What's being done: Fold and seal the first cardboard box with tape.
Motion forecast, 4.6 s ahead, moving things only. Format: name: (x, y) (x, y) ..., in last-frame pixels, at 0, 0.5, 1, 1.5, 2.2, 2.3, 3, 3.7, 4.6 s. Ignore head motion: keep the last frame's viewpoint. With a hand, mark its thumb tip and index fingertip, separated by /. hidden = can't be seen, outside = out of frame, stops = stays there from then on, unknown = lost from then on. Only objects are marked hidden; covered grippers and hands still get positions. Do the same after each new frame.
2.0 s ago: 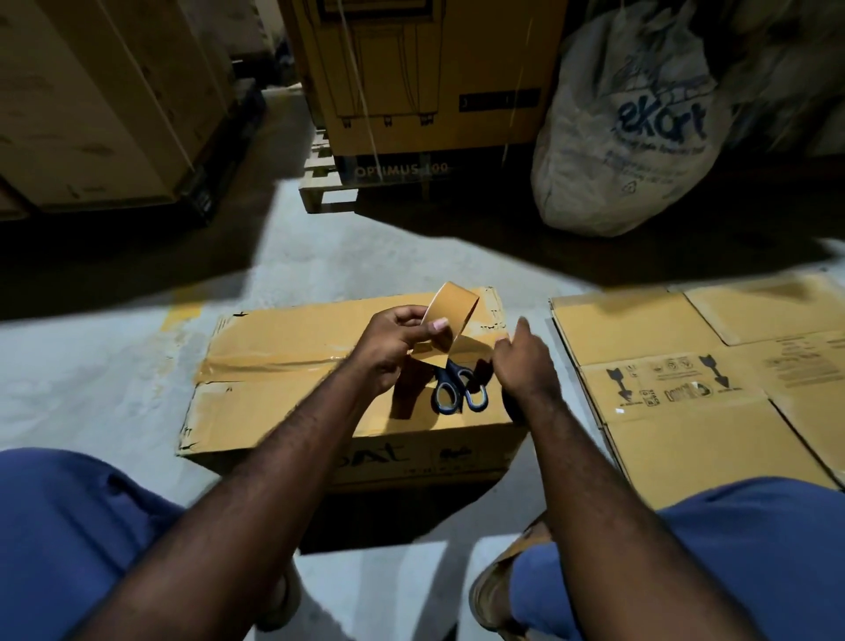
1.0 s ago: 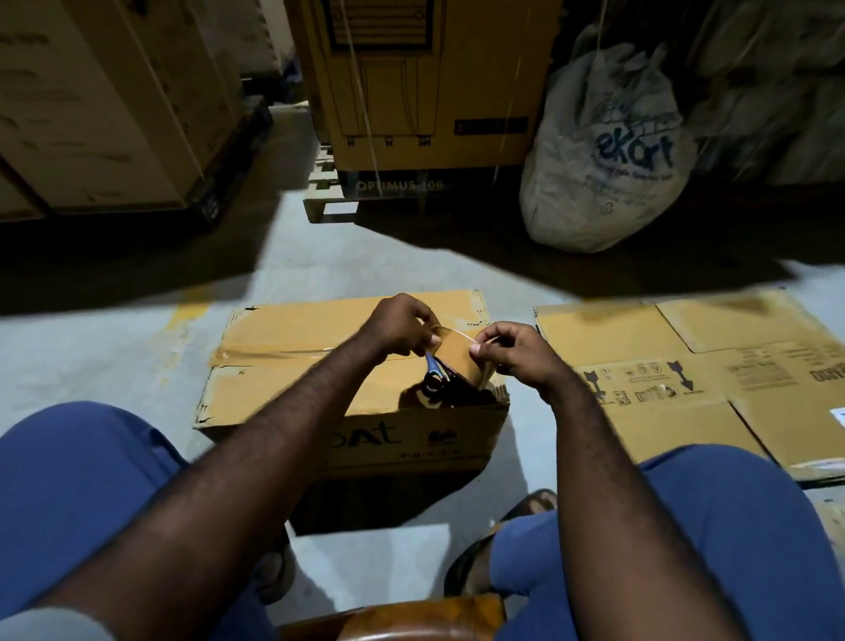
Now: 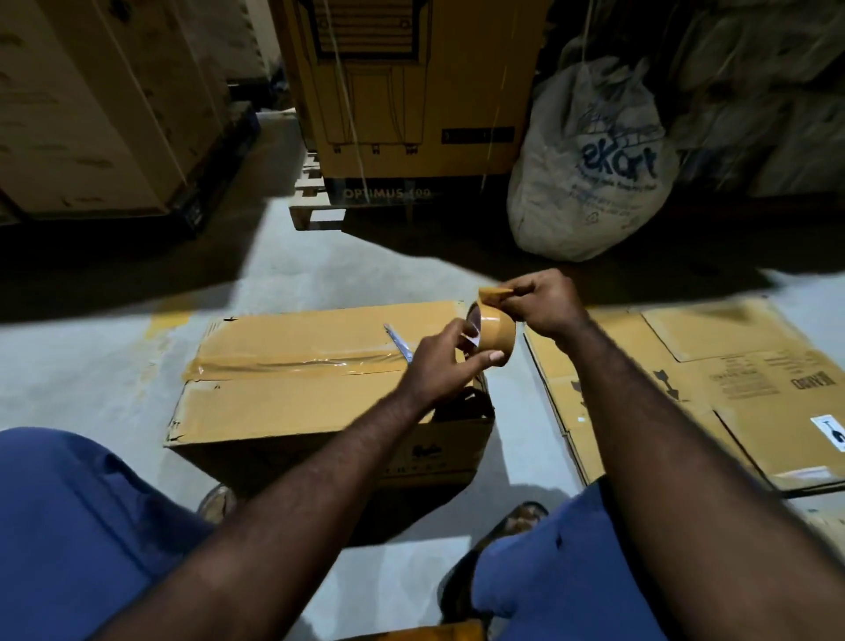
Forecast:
brown packing tape roll: (491, 333) (502, 372) (502, 356) (499, 341) (502, 334) (503, 334) (502, 337) (497, 345) (510, 388)
left hand: (498, 354)/(477, 336) (496, 336)/(489, 369) (498, 334)/(489, 359) (500, 323)/(496, 337) (501, 320)/(501, 334) (501, 321)/(500, 336) (499, 323)/(501, 338) (499, 334)/(499, 340) (504, 356)/(502, 392)
right hand: (495, 303)/(491, 294) (483, 319)/(486, 316) (476, 291)/(477, 290) (465, 292)/(465, 292) (463, 297)/(462, 302) (461, 298)/(460, 301) (453, 298)/(456, 299) (465, 324)/(465, 320) (466, 327)/(465, 320)

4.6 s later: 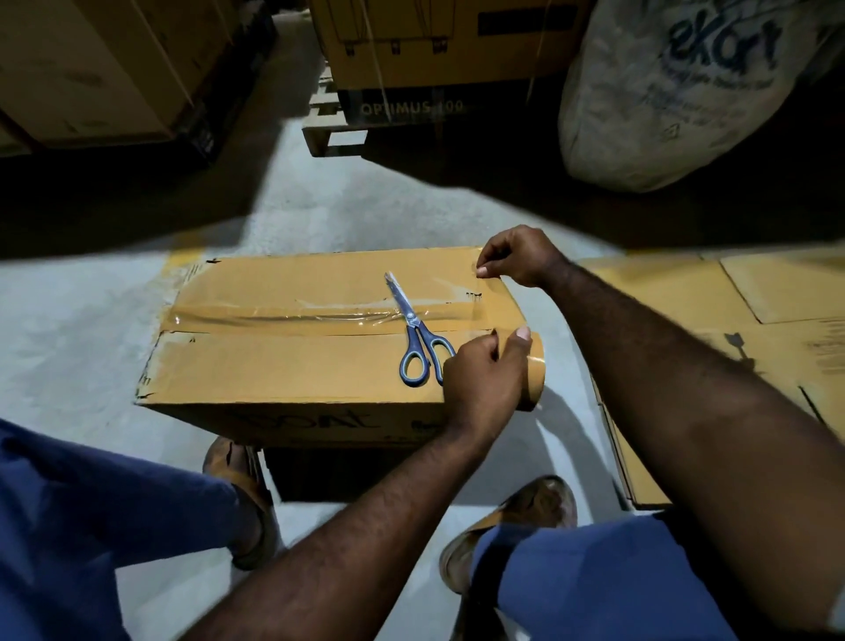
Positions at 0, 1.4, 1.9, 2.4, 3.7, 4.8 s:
brown packing tape roll: (526, 369) (507, 444) (500, 445) stops
left hand: (520, 326)/(514, 373) (495, 405)/(491, 440) (493, 299)/(497, 297) (511, 314)/(486, 294) (498, 389)/(484, 356) (433, 370)/(417, 338)
right hand: (482, 278)/(481, 270) (480, 277)/(481, 267) (521, 286)/(512, 278) (492, 323)/(479, 328) (485, 364)/(504, 364) (477, 344)/(467, 334)

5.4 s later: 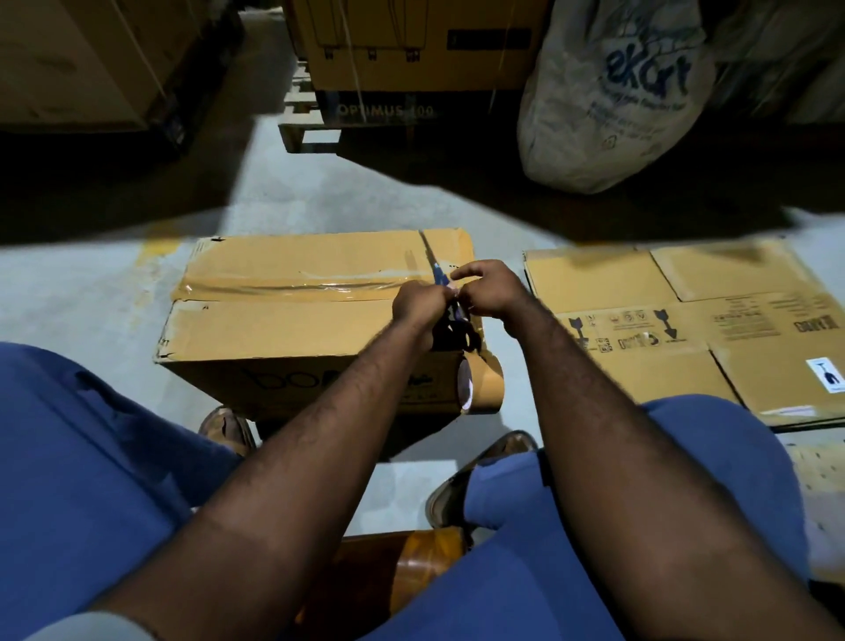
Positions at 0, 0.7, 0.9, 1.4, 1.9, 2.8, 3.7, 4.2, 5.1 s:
brown packing tape roll: (481, 383) (481, 385) (485, 383) (489, 387) (485, 405) stops
blue-handled scissors: (444, 282) (489, 311) (483, 301) (478, 302) (479, 302) (558, 370) (561, 372) (542, 366) (543, 368)
left hand: (454, 289)/(450, 297) (477, 363)/(453, 361) (497, 375)/(463, 362) (496, 368)/(465, 358) (487, 383)/(482, 381) (475, 381)/(479, 378) (472, 378)/(477, 375) (471, 376)/(478, 378) (471, 383)/(481, 381)
right hand: (463, 298)/(450, 286) (489, 346)/(494, 332) (477, 343)/(488, 329) (470, 347)/(491, 317) (471, 348)/(490, 318) (584, 397)/(571, 393) (575, 395)/(578, 382) (565, 395)/(555, 381) (560, 391)/(537, 375)

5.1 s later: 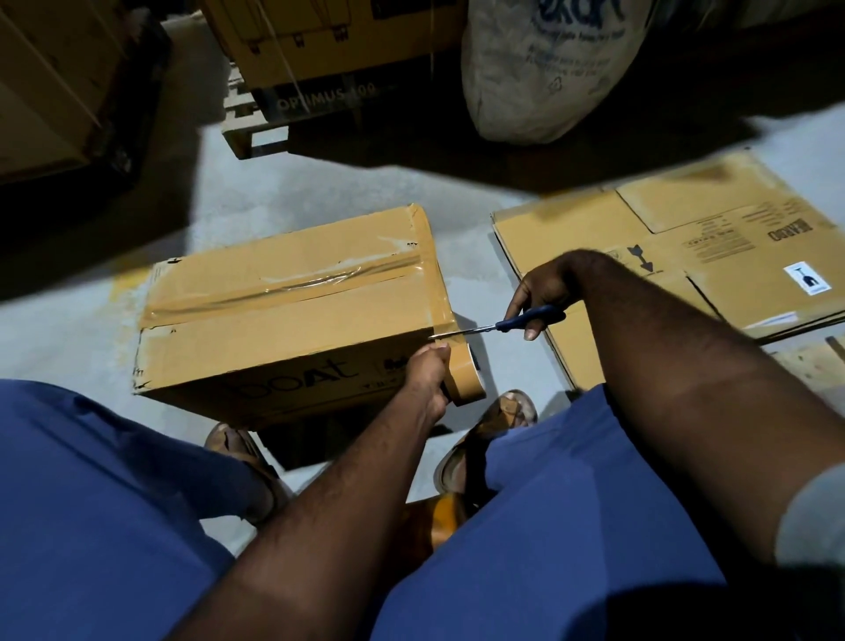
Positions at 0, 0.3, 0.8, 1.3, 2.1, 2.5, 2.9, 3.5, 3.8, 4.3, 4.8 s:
brown packing tape roll: (463, 377) (462, 390) (408, 402) (327, 329) (341, 342) (350, 345) (354, 357) (346, 352) (298, 337) (140, 339) (96, 348)
blue-handled scissors: (500, 325) (496, 336) (458, 346) (393, 253) (387, 265) stops
left hand: (447, 354)/(456, 350) (447, 361)/(455, 363) (417, 375)/(419, 377) (326, 290)/(324, 299) (337, 301)/(341, 308) (343, 304)/(353, 311) (349, 311)/(356, 319) (338, 319)/(345, 315) (288, 305)/(292, 297) (92, 307)/(128, 282) (58, 332)/(71, 331)
right hand: (528, 345)/(508, 333) (525, 353)/(508, 344) (487, 363)/(480, 358) (390, 275)/(403, 261) (414, 295)/(411, 290) (445, 331)/(430, 317) (451, 326)/(443, 320) (443, 350)/(438, 309) (309, 276)/(321, 271) (136, 304)/(161, 309) (89, 308)/(105, 317)

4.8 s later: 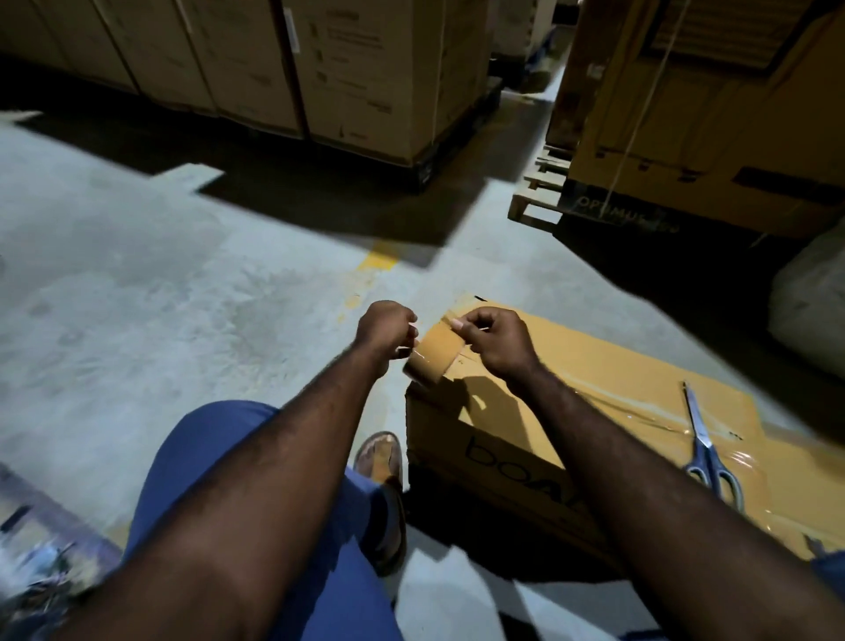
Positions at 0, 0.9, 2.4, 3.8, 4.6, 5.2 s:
brown packing tape roll: (433, 354) (465, 373) (418, 376) (420, 383) (410, 385) (390, 429)
left hand: (409, 319)/(415, 323) (455, 343)/(442, 345) (415, 326)/(408, 340) (422, 338)/(421, 337) (421, 344)/(403, 338) (408, 379)/(384, 382)
right hand: (452, 321)/(457, 336) (485, 341)/(481, 351) (458, 274)/(465, 278) (478, 262)/(477, 260) (440, 335)/(441, 310) (442, 340)/(443, 311)

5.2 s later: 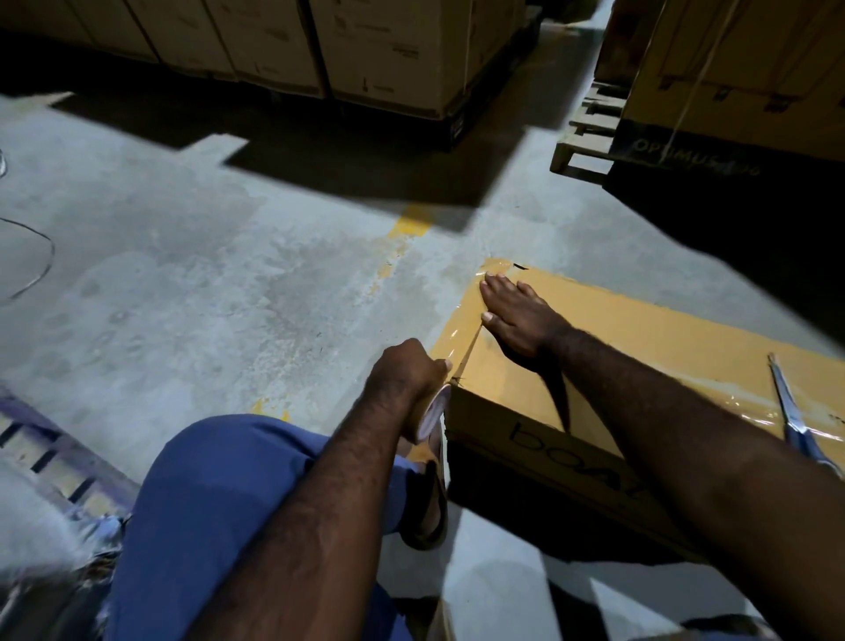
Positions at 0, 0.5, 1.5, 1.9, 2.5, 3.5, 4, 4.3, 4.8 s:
left hand: (449, 358)/(423, 362) (448, 371)/(420, 381) (484, 322)/(479, 304) (498, 290)/(507, 297) (496, 266)/(499, 275) (484, 301)/(466, 310) (447, 375)/(445, 371) (438, 378)/(446, 367) (472, 377)/(454, 357)
right hand: (485, 313)/(484, 280) (485, 314)/(485, 280) (485, 323)/(488, 289) (498, 316)/(489, 294) (530, 274)/(513, 261) (512, 272)/(521, 255) (460, 380)/(441, 366) (461, 387)/(438, 351) (606, 432)/(594, 388)

